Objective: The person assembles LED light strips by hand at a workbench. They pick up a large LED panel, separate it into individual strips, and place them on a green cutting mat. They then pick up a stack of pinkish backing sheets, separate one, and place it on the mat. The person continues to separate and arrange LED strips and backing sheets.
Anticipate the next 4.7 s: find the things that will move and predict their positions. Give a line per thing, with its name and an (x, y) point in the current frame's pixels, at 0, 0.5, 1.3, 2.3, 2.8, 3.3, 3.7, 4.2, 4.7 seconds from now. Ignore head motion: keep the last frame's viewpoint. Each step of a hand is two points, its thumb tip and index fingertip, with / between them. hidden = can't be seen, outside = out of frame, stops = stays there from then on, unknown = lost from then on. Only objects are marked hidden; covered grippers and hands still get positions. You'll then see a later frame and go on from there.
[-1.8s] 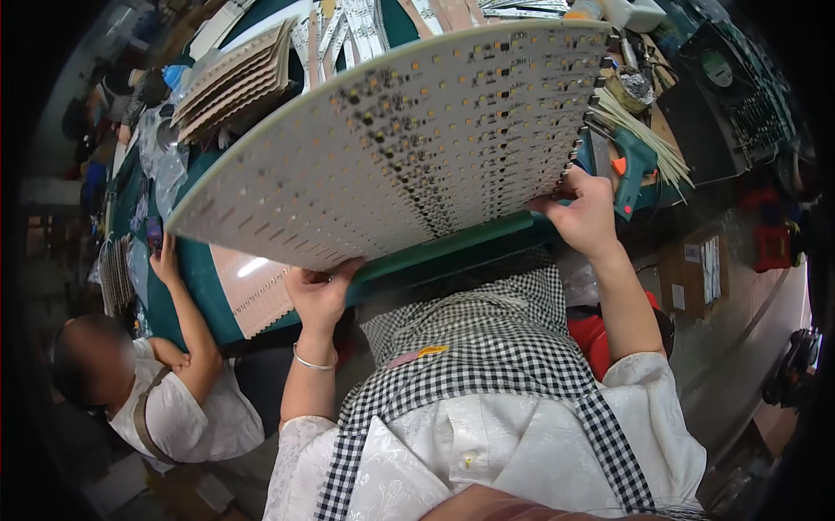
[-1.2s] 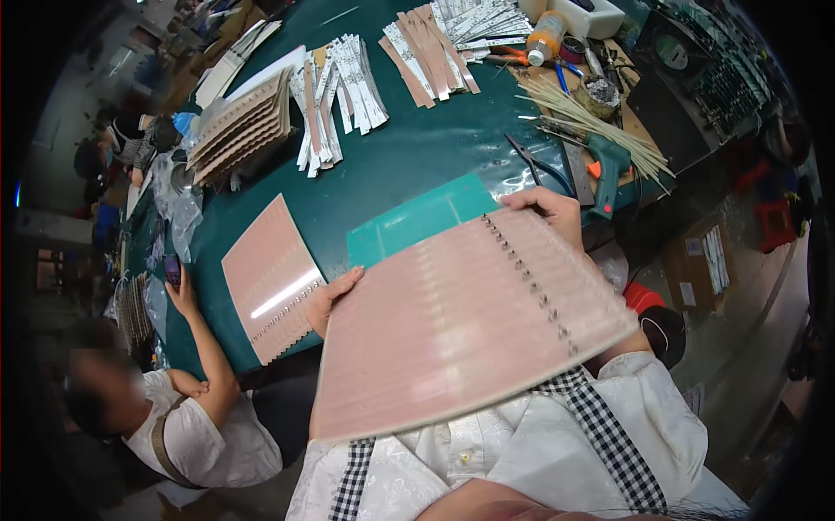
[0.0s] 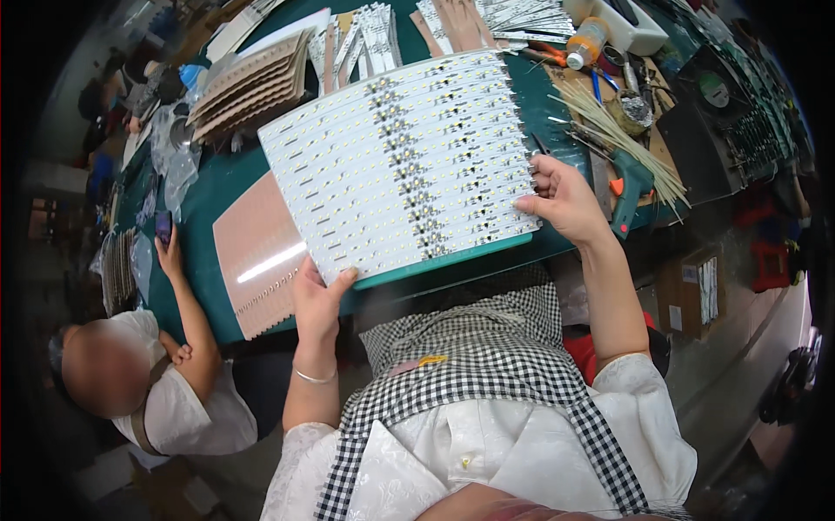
large LED panel: (402, 167) (390, 168) (408, 197) (454, 318) (425, 182) (397, 101) (412, 169) (461, 237) (369, 153)
narrow LED strip: hidden hidden hidden hidden hidden (432, 197) (435, 185) (439, 169) (439, 169)
left hand: (356, 269)/(337, 240) (355, 255)/(325, 225) (352, 272)/(334, 257) (350, 302)/(345, 287) (343, 222)/(338, 211) (353, 199)/(333, 170) (363, 246)/(337, 210) (367, 274)/(348, 262) (324, 237)/(298, 224)
right hand: (518, 204)/(511, 174) (518, 213)/(513, 175) (523, 218)/(527, 198) (523, 230)/(533, 218) (517, 174)/(515, 156) (511, 154)/(514, 137) (527, 214)/(527, 190) (537, 217)/(538, 207) (524, 164)/(524, 143)

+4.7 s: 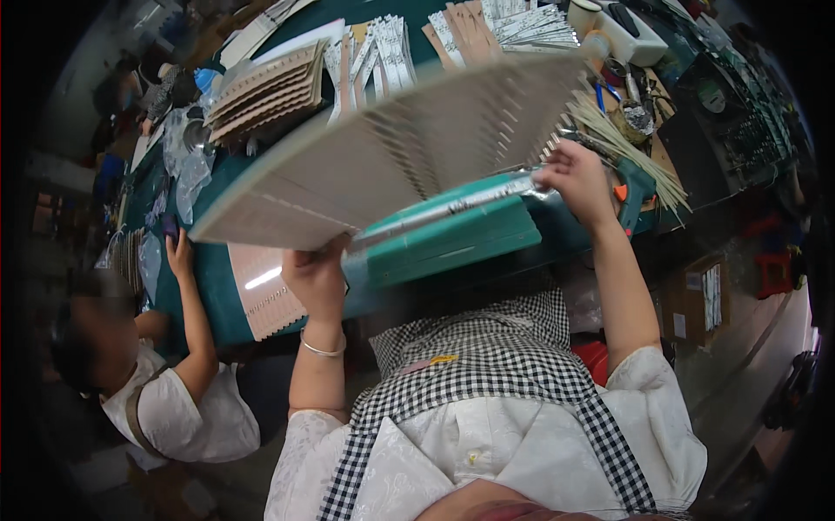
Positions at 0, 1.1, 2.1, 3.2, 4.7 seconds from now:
large LED panel: (391, 156) (430, 179) (477, 297) (431, 138) (472, 277)
narrow LED strip: (446, 210) hidden (455, 178) hidden hidden
left hand: (345, 235)/(320, 221) (379, 246)/(361, 216) (368, 298)/(368, 285) (372, 216)/(359, 191) (371, 273)/(358, 271)
right hand: (538, 172)/(537, 153) (543, 210)/(549, 169) (547, 234)/(554, 214) (541, 170)/(543, 141) (547, 221)/(551, 209)

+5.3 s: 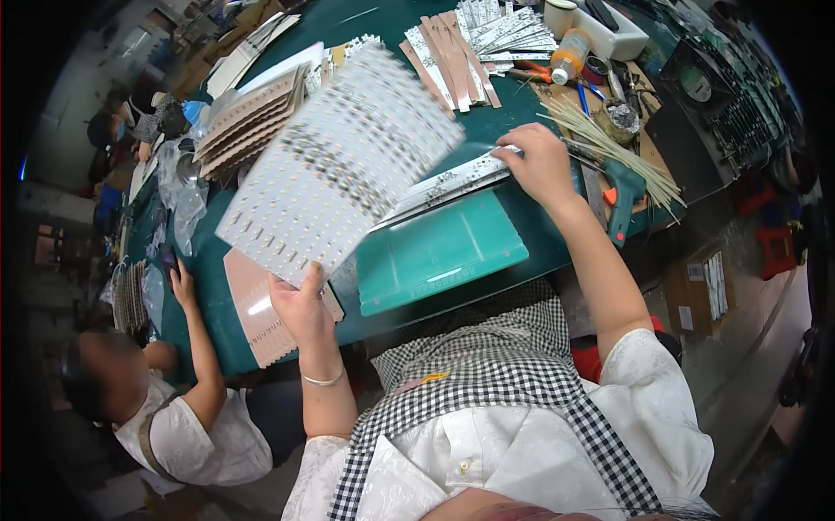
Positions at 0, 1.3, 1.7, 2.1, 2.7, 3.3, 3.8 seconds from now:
large LED panel: (337, 163) (431, 246) (453, 304) (459, 312) (356, 193) (414, 227) (444, 265)
narrow LED strip: hidden hidden hidden hidden (472, 169) (449, 176) (429, 183)
left hand: (319, 263)/(289, 244) (367, 297)/(342, 285) (363, 328)/(352, 320) (364, 321)/(356, 315) (332, 289)/(305, 267) (367, 280)/(339, 247) (369, 302)/(349, 300)
right hand: (501, 150)/(505, 139) (525, 237)/(526, 215) (528, 244)/(538, 232) (534, 228)/(534, 216) (512, 160)/(512, 147) (517, 229)/(515, 193) (524, 237)/(531, 214)

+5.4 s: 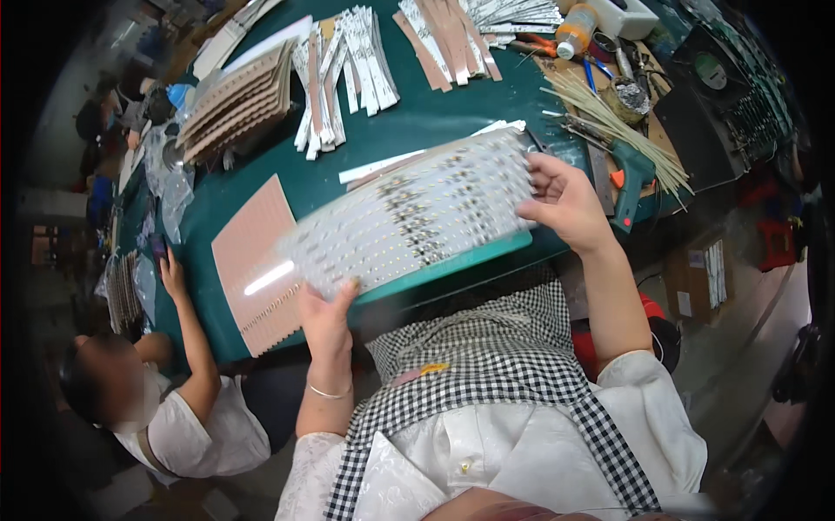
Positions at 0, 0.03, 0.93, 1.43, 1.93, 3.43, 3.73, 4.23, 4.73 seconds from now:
large LED panel: (411, 215) (414, 215) (421, 213) (434, 223) (447, 249) (288, 163) (364, 189) (414, 223) (417, 226)
narrow LED strip: hidden hidden hidden hidden hidden (443, 204) (504, 134) (419, 177) (419, 177)
left hand: (347, 278)/(319, 252) (355, 279)/(327, 251) (368, 257)/(350, 222) (362, 271)/(342, 243) (368, 285)/(353, 275) (286, 269)/(264, 252) (324, 276)/(291, 248) (361, 284)/(334, 253) (367, 281)/(347, 248)
right hand: (516, 188)/(511, 155) (518, 199)/(515, 165) (533, 206)/(532, 175) (536, 219)/(533, 189) (542, 228)/(550, 205) (528, 162)/(524, 143) (519, 139)/(516, 126) (524, 215)/(530, 198) (526, 219)/(527, 203)

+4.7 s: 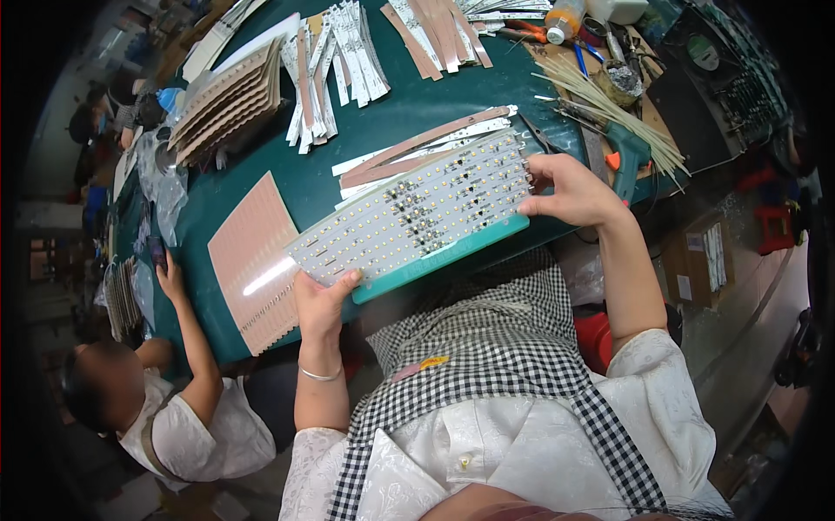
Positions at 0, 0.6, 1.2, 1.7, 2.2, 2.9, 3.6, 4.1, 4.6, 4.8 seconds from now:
large LED panel: (411, 215) (413, 212) (445, 271) (294, 159) (413, 224) (420, 224) (439, 244) (273, 141) (417, 231) (418, 230)
narrow LED strip: hidden hidden hidden (416, 187) (418, 179) (421, 167) hidden hidden hidden hidden
narrow LED strip: hidden hidden hidden hidden hidden hidden hidden (419, 191) (421, 165) hidden
left hand: (362, 273)/(341, 241) (360, 277)/(341, 243) (363, 293)/(368, 283) (286, 265)/(265, 245) (363, 290)/(337, 256) (357, 267)/(340, 246) (363, 287)/(361, 282) (275, 266)/(255, 245) (366, 284)/(336, 252) (363, 272)/(327, 234)
right hand: (522, 204)/(521, 187) (519, 199)/(511, 185) (525, 210)/(526, 196) (507, 146)/(508, 140) (517, 198)/(513, 173) (527, 205)/(520, 180) (527, 204)/(525, 189) (522, 149)/(517, 129) (518, 188)/(510, 147) (520, 195)/(507, 150)

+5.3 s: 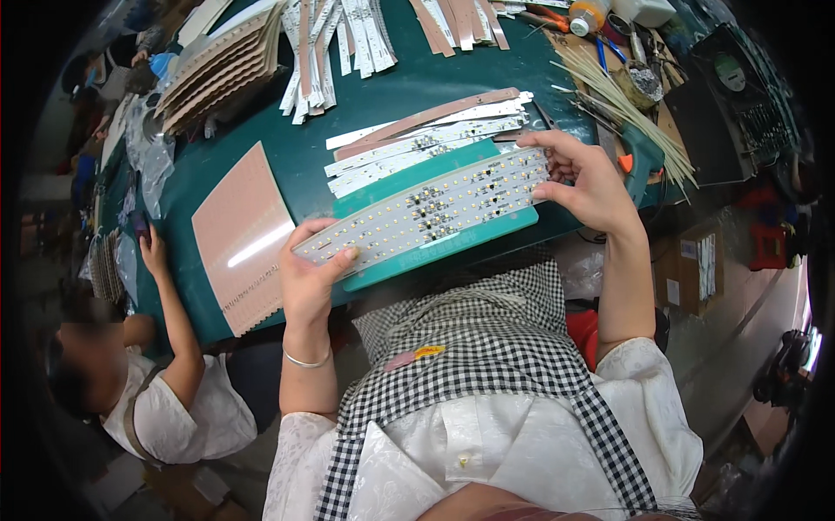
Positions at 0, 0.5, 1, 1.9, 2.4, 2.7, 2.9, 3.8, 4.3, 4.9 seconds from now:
large LED panel: (424, 212) (424, 216) (437, 229) (437, 225) (334, 147) (418, 220) (419, 225) (440, 226) (448, 224) (452, 234)
left hand: (359, 250)/(339, 225) (363, 253)/(354, 247) (364, 258)/(359, 256) (347, 255)/(344, 255) (280, 249)/(262, 232) (348, 268)/(328, 248) (350, 266)/(319, 226) (358, 262)/(348, 252) (357, 260)/(353, 260) (356, 266)/(355, 270)
right hand: (537, 195)/(523, 143) (539, 195)/(527, 146) (543, 194)/(549, 170) (538, 192)/(535, 171) (516, 92)/(519, 85) (530, 174)/(519, 142) (533, 194)/(519, 154) (541, 198)/(542, 173) (542, 196)/(541, 183) (550, 194)/(539, 183)

